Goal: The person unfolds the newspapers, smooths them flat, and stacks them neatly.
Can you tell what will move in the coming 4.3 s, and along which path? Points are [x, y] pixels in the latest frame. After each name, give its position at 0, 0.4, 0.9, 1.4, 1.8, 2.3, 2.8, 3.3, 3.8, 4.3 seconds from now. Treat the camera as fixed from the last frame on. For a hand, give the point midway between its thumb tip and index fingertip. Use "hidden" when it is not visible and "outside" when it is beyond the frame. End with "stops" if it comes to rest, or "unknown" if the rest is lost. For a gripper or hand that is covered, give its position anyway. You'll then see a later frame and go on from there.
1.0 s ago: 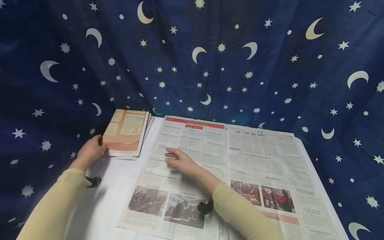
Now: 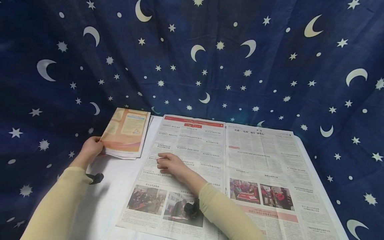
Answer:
newspaper with orange back page: [127, 127] [130, 125] [163, 128] [189, 140] [215, 148] [234, 153] [233, 156] [233, 156] [232, 154] [229, 150]
right hand: [158, 158] [162, 153] [176, 138] [205, 146] [232, 156] [251, 163] [252, 166] [253, 164] [251, 167] [241, 163]

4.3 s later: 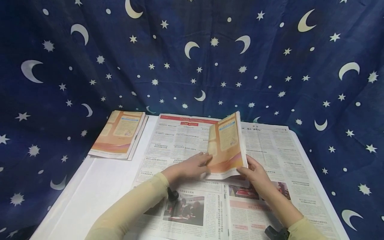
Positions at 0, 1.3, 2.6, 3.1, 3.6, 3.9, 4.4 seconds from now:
newspaper with orange back page: [226, 148] [206, 148] [208, 154] [210, 160] [211, 165] stops
left hand: [213, 161] [178, 134] [172, 147] [173, 154] [173, 158] [174, 158] [171, 156]
right hand: [239, 160] [199, 157] [246, 157] [251, 164] [254, 168] stops

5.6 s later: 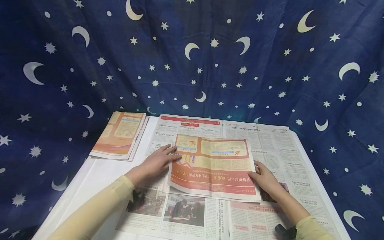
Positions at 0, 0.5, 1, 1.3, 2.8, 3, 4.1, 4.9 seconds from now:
newspaper with orange back page: [212, 166] [212, 165] [213, 164] [213, 165] [214, 167] [216, 164] [219, 164] [220, 170]
left hand: [177, 159] [177, 156] [176, 152] [176, 153] [181, 141] [182, 137] [184, 135] [184, 143]
right hand: [252, 167] [245, 179] [252, 171] [250, 156] [255, 145] [257, 142] [258, 141] [259, 147]

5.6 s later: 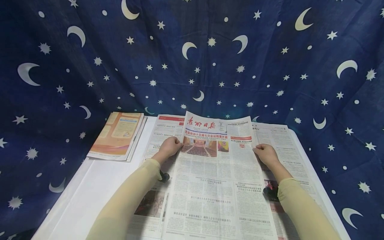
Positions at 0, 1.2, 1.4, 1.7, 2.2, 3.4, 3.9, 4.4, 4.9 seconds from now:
left hand: [181, 147] [221, 170] stops
right hand: [257, 150] [259, 149] [260, 150] [259, 154] [250, 156] [252, 155] [251, 153] [244, 151] [249, 152]

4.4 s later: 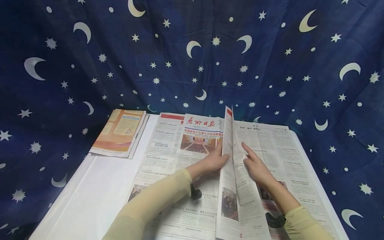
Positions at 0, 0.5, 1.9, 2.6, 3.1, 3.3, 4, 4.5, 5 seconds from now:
newspaper with orange back page: [220, 175] [220, 174] [214, 173] [214, 174] [221, 174] [222, 174] [229, 175] [229, 175] [225, 173]
left hand: [227, 145] [223, 144] [165, 126] [146, 131] [144, 140] [145, 143] [151, 150] [151, 149] [149, 147]
right hand: [246, 151] [251, 151] [280, 155] [304, 161] [313, 165] [314, 167] [323, 171] [323, 171] [319, 169]

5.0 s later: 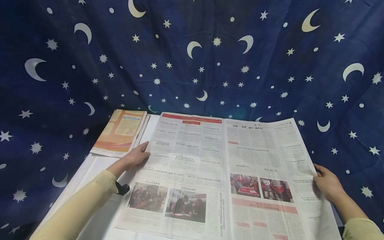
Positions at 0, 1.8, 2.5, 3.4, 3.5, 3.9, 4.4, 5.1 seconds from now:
left hand: [149, 148] [147, 148] [130, 137] [102, 141] [101, 142] [96, 142] stops
right hand: [322, 171] [320, 195] [290, 167] [213, 153] [203, 154] [171, 154] [148, 152] [144, 154]

